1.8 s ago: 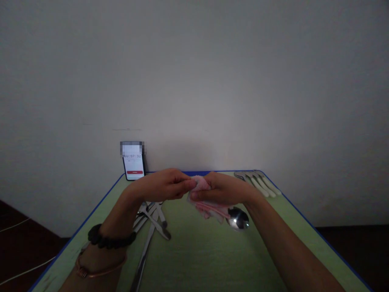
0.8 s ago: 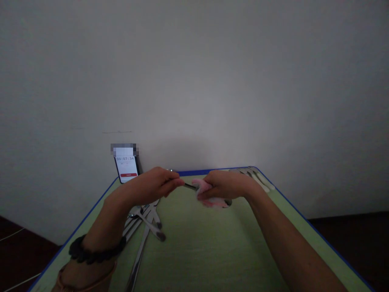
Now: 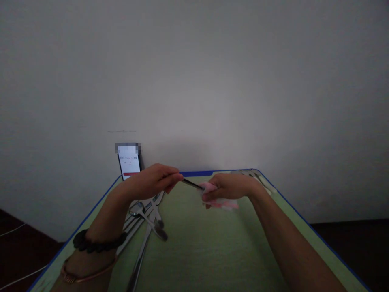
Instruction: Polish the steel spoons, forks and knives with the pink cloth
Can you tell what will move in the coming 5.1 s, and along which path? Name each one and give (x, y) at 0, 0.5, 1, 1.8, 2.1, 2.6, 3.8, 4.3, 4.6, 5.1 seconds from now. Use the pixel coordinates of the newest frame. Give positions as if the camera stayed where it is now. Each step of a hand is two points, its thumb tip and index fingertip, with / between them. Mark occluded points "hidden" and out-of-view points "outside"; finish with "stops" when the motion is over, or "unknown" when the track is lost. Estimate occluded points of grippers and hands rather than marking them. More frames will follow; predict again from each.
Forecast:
pink and white cloth: (216, 195) (221, 172) (204, 168) (202, 178) (202, 178) (198, 179) stops
long steel spoon: (189, 182) (188, 167) (200, 155) (212, 162) (244, 163) (251, 181) (251, 184) stops
left hand: (184, 176)/(171, 190) (175, 163)/(164, 178) (195, 164)/(190, 181) (208, 179)/(202, 194) (209, 186)/(207, 187) (206, 206)/(204, 193) unknown
right hand: (203, 200)/(210, 207) (209, 169)/(212, 178) (201, 153)/(195, 160) (210, 158)/(208, 161) (239, 162)/(237, 166) (243, 171)/(244, 175) (247, 180)/(245, 179) (247, 181)/(248, 175) unknown

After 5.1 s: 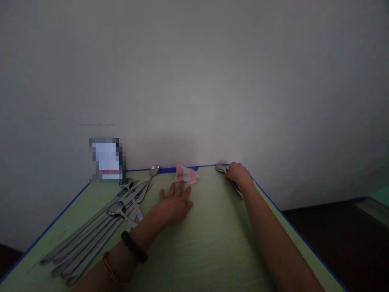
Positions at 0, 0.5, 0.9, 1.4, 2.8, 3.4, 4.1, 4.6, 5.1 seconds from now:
pink and white cloth: (186, 174) (186, 174) (186, 174) (186, 174) (186, 174) (184, 197) (213, 182) (215, 185) (210, 185)
long steel spoon: (134, 200) (134, 200) (134, 200) (134, 200) (148, 193) (155, 195) (184, 184) (180, 198) (180, 191)
right hand: (227, 176)/(230, 169) (198, 168)/(200, 163) (175, 182)/(175, 173) (176, 183)/(176, 173) (173, 183)/(175, 178) (181, 203)/(182, 200) (220, 175)/(214, 178) (213, 180)/(212, 184) (208, 182)/(204, 190)

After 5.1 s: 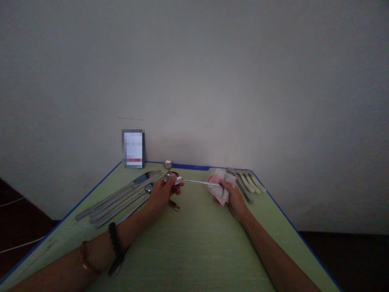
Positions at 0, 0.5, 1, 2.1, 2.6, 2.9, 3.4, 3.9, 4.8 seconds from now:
pink and white cloth: (221, 185) (220, 182) (208, 191) (210, 187) (205, 189) (205, 185) (206, 182) (210, 179) (215, 182)
long steel spoon: (196, 182) (198, 180) (188, 188) (184, 200) (188, 208) (186, 208) (191, 206) (196, 200) (197, 200)
left hand: (178, 176)/(179, 180) (181, 181)/(181, 179) (185, 188)/(187, 192) (190, 193)/(191, 202) (193, 202)/(195, 213) (193, 204)/(194, 214) (196, 207)/(197, 215) (194, 208)/(198, 213) (193, 204)/(198, 209)
right hand: (219, 180)/(215, 188) (217, 179)/(216, 187) (207, 189)/(202, 190) (210, 188)/(209, 187) (214, 190)/(212, 189) (215, 186)/(211, 182) (207, 180)/(204, 179) (207, 178)/(207, 176) (220, 171)/(213, 177)

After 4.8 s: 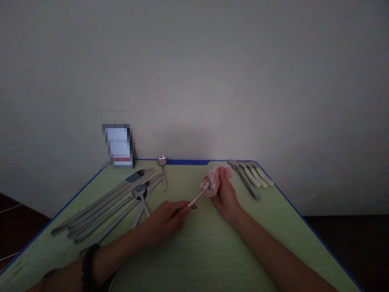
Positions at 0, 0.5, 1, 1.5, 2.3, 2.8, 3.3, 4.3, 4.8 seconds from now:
pink and white cloth: (215, 181) (204, 187) (210, 181) (209, 180) (211, 182) (228, 180) (209, 182) (215, 173) (219, 170)
right hand: (221, 166)/(212, 172) (207, 174)/(199, 182) (211, 175)/(209, 172) (210, 173)/(204, 174) (211, 172)/(206, 180) (221, 180)/(221, 184) (209, 173)/(197, 181) (217, 170)/(212, 173) (219, 168)/(216, 168)

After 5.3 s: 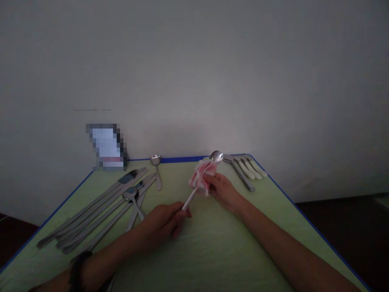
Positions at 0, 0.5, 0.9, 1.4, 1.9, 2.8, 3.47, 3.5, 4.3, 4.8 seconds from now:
pink and white cloth: (202, 175) (203, 174) (190, 190) (212, 167) (210, 172) (212, 173) (208, 175) (208, 176) (208, 178) (222, 164)
long steel spoon: (194, 193) (193, 193) (194, 184) (193, 197) (190, 192) (191, 195) (190, 196) (190, 196) (191, 201) (194, 201)
left hand: (186, 212)/(189, 221) (186, 209)/(183, 224) (186, 205)/(181, 220) (183, 222)/(179, 234) (183, 205)/(189, 193) (182, 207)/(188, 194) (184, 208)/(190, 191) (184, 208)/(190, 191) (185, 213)/(194, 193) (185, 214)/(193, 196)
right hand: (203, 174)/(201, 179) (206, 170)/(200, 173) (189, 189)/(188, 195) (214, 162)/(211, 164) (209, 175)/(209, 172) (209, 168)/(206, 166) (205, 167)/(199, 175) (204, 167)/(198, 176) (204, 168)/(198, 177) (215, 160)/(210, 167)

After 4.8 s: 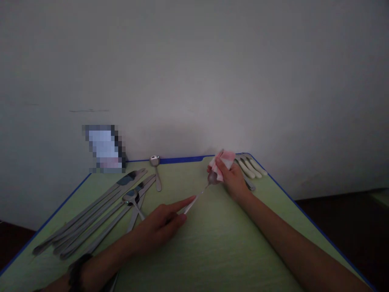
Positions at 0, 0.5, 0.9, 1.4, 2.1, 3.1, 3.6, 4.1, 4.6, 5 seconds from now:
pink and white cloth: (222, 164) (219, 168) (214, 170) (208, 171) (212, 165) (204, 167) (205, 173) (210, 171) (211, 173) (204, 180)
long steel spoon: (194, 201) (194, 201) (194, 198) (193, 197) (186, 188) (188, 192) (190, 198) stops
left hand: (186, 215)/(194, 197) (186, 215)/(193, 196) (187, 216)/(193, 197) (186, 213)/(190, 193) (182, 199)/(185, 186) (184, 204)/(186, 188) (185, 211)/(192, 192) stops
right hand: (215, 160)/(210, 167) (219, 161)/(206, 168) (211, 164)/(203, 170) (204, 164)/(196, 172) (215, 164)/(213, 165) (208, 167)/(207, 168) (206, 172)/(207, 170) (215, 162)/(210, 161) (209, 165)/(206, 169) (205, 168)/(197, 175)

